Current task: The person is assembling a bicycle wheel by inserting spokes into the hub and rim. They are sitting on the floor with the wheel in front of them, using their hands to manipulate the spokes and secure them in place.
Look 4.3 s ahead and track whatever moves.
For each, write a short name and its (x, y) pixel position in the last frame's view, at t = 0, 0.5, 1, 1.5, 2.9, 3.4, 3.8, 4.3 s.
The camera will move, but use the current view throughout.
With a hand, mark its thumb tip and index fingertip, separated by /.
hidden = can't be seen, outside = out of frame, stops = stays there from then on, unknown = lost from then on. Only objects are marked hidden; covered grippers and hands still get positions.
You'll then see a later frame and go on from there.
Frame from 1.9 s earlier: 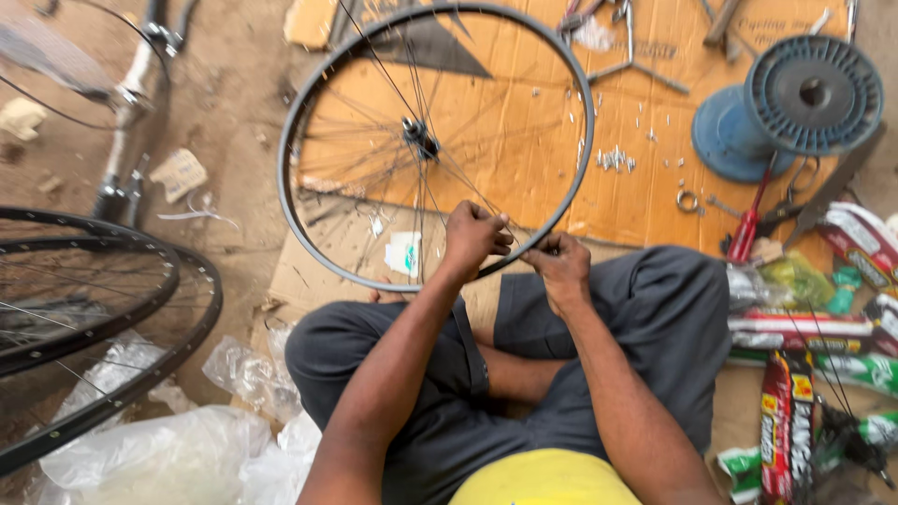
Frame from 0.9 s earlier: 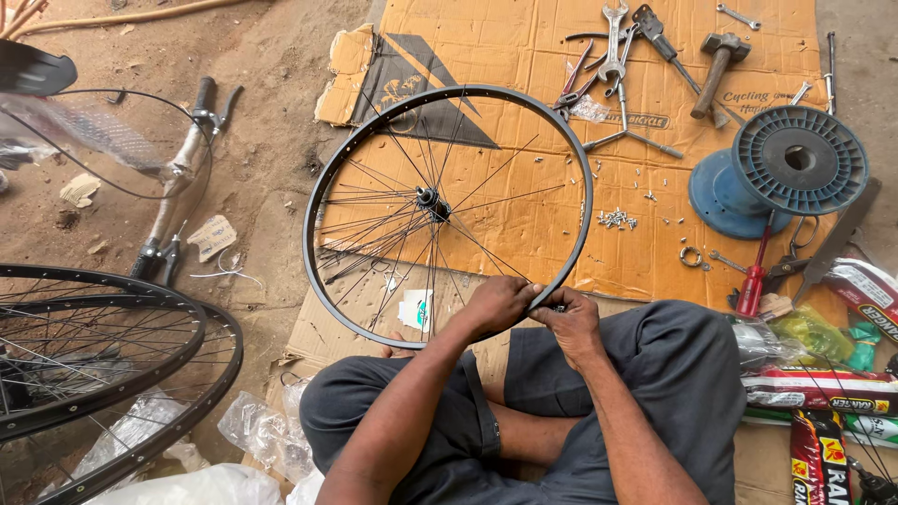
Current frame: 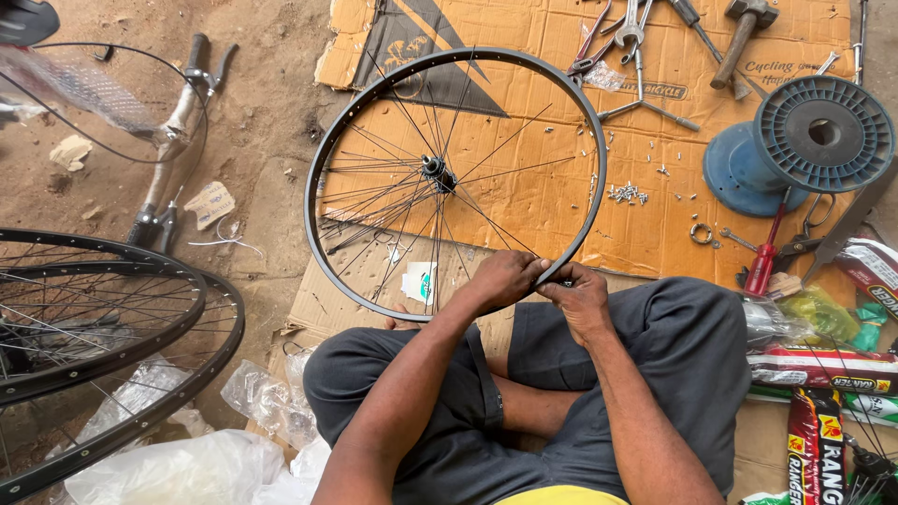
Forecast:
partly laced black bicycle wheel: (453, 182) (457, 180) (450, 185) (455, 187) (466, 180) (467, 176) (462, 181) (472, 177)
handful of small silver spoke nipples: hidden (572, 278) (598, 270) (586, 275) hidden (568, 297) (561, 297) (572, 300)
left hand: (541, 264)/(530, 271) (524, 259)/(530, 255) (535, 270)/(530, 279) (532, 276)/(518, 293) (543, 254)/(532, 255) (539, 264)/(530, 270) stops
right hand: (541, 285)/(545, 278) (546, 285)/(551, 279) (595, 258)/(592, 253) (588, 249)/(590, 247) (556, 286)/(560, 281) (543, 290)/(545, 288) (541, 291)/(542, 287) (547, 291)/(551, 291)

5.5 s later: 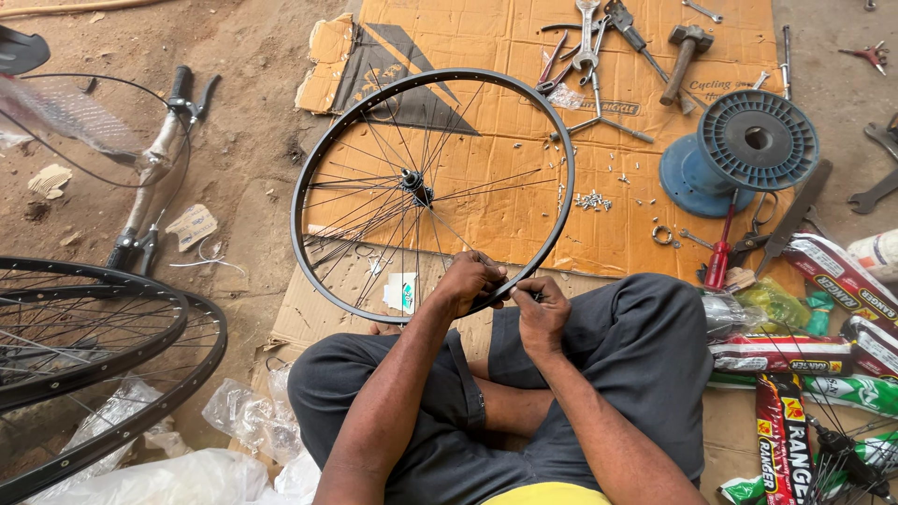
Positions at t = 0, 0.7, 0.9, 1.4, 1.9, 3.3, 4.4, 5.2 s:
partly laced black bicycle wheel: (431, 195) (430, 195) (428, 194) (428, 196) (433, 200) (428, 193) (434, 195) (411, 197)
left hand: (502, 266)/(494, 270) (501, 266)/(496, 271) (502, 266)/(496, 271) (503, 268)/(497, 279) (505, 271)/(493, 276) (506, 276)/(502, 284) (491, 254)/(491, 261) (444, 283)/(436, 280)
right hand: (511, 291)/(515, 291) (510, 292)/(514, 291) (508, 293)/(513, 292) (507, 292)/(515, 292) (509, 293)/(517, 291) (506, 294)/(511, 287) (507, 290)/(513, 284) (489, 304)/(495, 306)

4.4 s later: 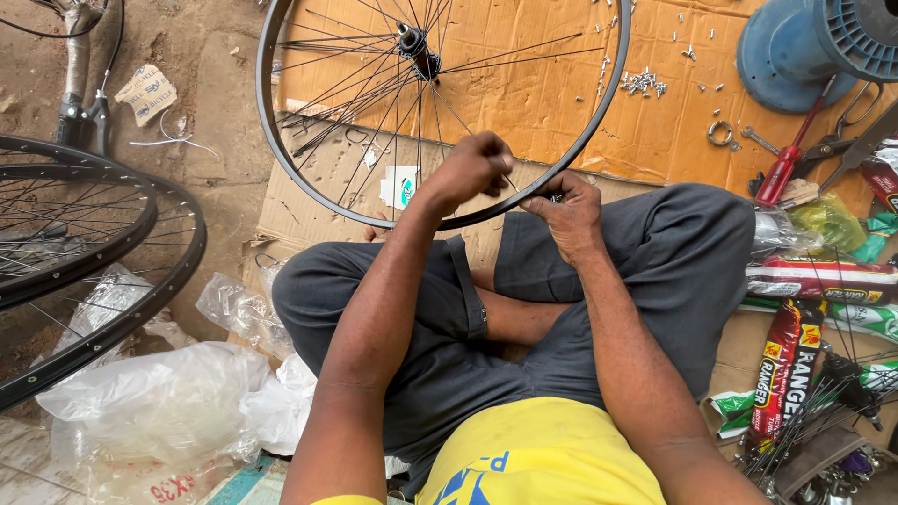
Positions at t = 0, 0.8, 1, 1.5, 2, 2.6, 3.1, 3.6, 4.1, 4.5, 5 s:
partly laced black bicycle wheel: (441, 70) (410, 70) (408, 74) (408, 66) (408, 65) (418, 73) (410, 87) (415, 86) (414, 91) (429, 77) (428, 89)
handful of small silver spoke nipples: (557, 196) hidden hidden hidden hidden hidden (556, 225) (568, 221) (555, 213) (554, 202) (597, 183)
left hand: (508, 155)/(508, 163) (448, 186)/(439, 182) (450, 135)/(442, 140) (438, 99)/(436, 124) (446, 124)/(437, 132) (452, 112)/(469, 112) (440, 80)/(428, 80) (433, 65)/(434, 63) (459, 125)/(469, 131) (494, 198)/(493, 219) (526, 174)/(517, 178)
right hand: (524, 201)/(531, 194) (499, 213)/(506, 215) (499, 176)/(509, 174) (461, 95)/(472, 94) (443, 22)/(445, 30) (529, 214)/(528, 216) (562, 212)/(559, 197) (575, 186)/(568, 191) (563, 197)/(558, 188) (565, 185)/(557, 178) (607, 157)/(603, 151)

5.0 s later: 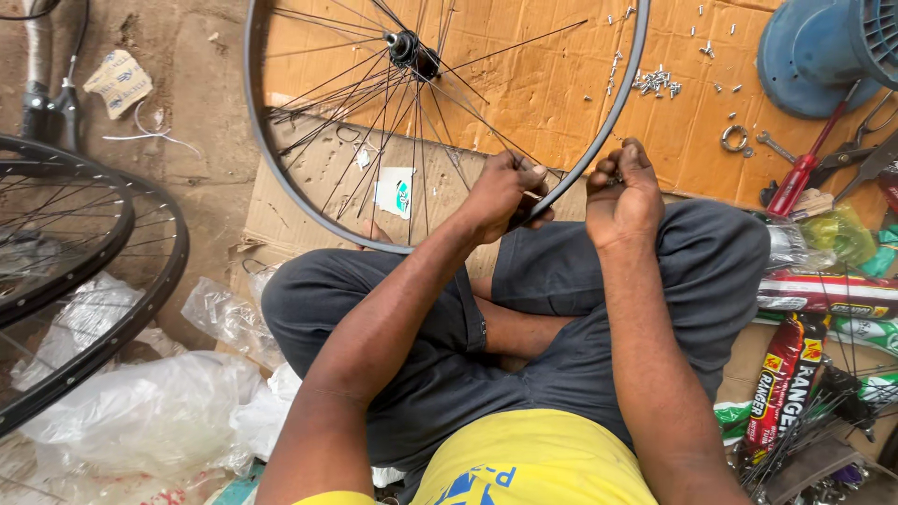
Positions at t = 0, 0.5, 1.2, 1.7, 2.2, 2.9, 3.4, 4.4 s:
partly laced black bicycle wheel: (442, 70) (447, 66) (428, 61) (425, 61) (430, 54) (429, 46) (436, 57) (436, 65)
handful of small silver spoke nipples: (615, 175) (601, 175) (581, 176) hidden hidden hidden hidden hidden
left hand: (543, 165)/(532, 168) (540, 149)/(539, 163) (524, 180)/(523, 176) (511, 183)/(502, 176) outside outside (603, 52)/(616, 48) outside
right hand: (627, 149)/(623, 142) (568, 200)/(569, 191) (571, 143)/(566, 154) (493, 152)/(496, 160) (490, 153)/(499, 165) (493, 158)/(502, 163) (492, 160)/(497, 157) (475, 186)/(493, 186)

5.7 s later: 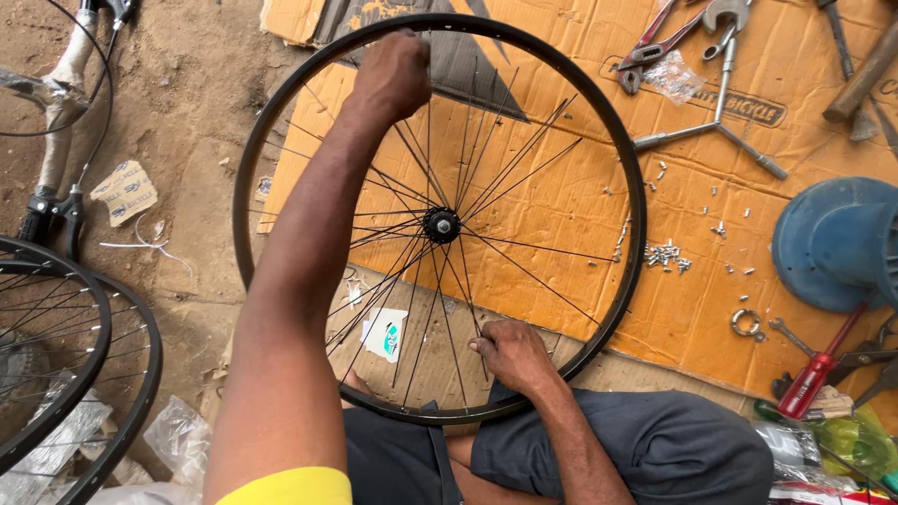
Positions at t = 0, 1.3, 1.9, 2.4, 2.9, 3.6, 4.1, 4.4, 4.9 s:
partly laced black bicycle wheel: (441, 222) (427, 239) (436, 245) (436, 244) (435, 247) (436, 249) (431, 246) (433, 244) (426, 237)
handful of small silver spoke nipples: hidden (574, 323) (563, 408) (549, 399) (554, 397) (563, 394) (558, 388) (555, 386) (554, 377)
left hand: (409, 54)/(415, 54) (515, 344)/(508, 345) (513, 332)/(506, 334) (516, 336)/(506, 338) stops
right hand: (468, 346)/(488, 352) (570, 314)/(569, 301) (567, 378)/(566, 375) (547, 384)/(553, 372) (539, 386)/(540, 379) (530, 375)/(541, 380) (531, 371)/(539, 375) stops

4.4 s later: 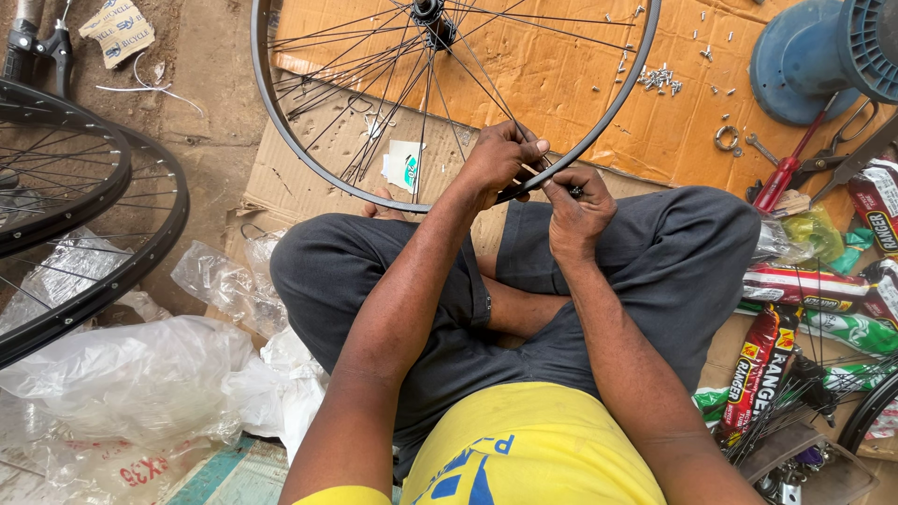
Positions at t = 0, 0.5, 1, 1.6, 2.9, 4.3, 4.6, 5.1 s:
partly laced black bicycle wheel: (452, 45) (445, 38) (452, 44) (450, 38) (458, 57) (462, 50) stops
handful of small silver spoke nipples: (575, 191) (573, 186) hidden hidden hidden hidden (615, 193) (588, 201)
left hand: (545, 139)/(534, 149) (542, 143)/(529, 152) (541, 153)/(529, 144) (561, 166)/(551, 171) (560, 163)/(540, 176) (526, 174)/(520, 176) (534, 165)/(526, 166) (540, 141)/(531, 149)
right hand: (547, 179)/(557, 180) (544, 182)/(558, 181) (548, 185)/(559, 182) (553, 187)/(561, 182) (557, 191)/(563, 183) (592, 154)/(588, 178) (626, 170)/(626, 161) (592, 178)/(588, 165)

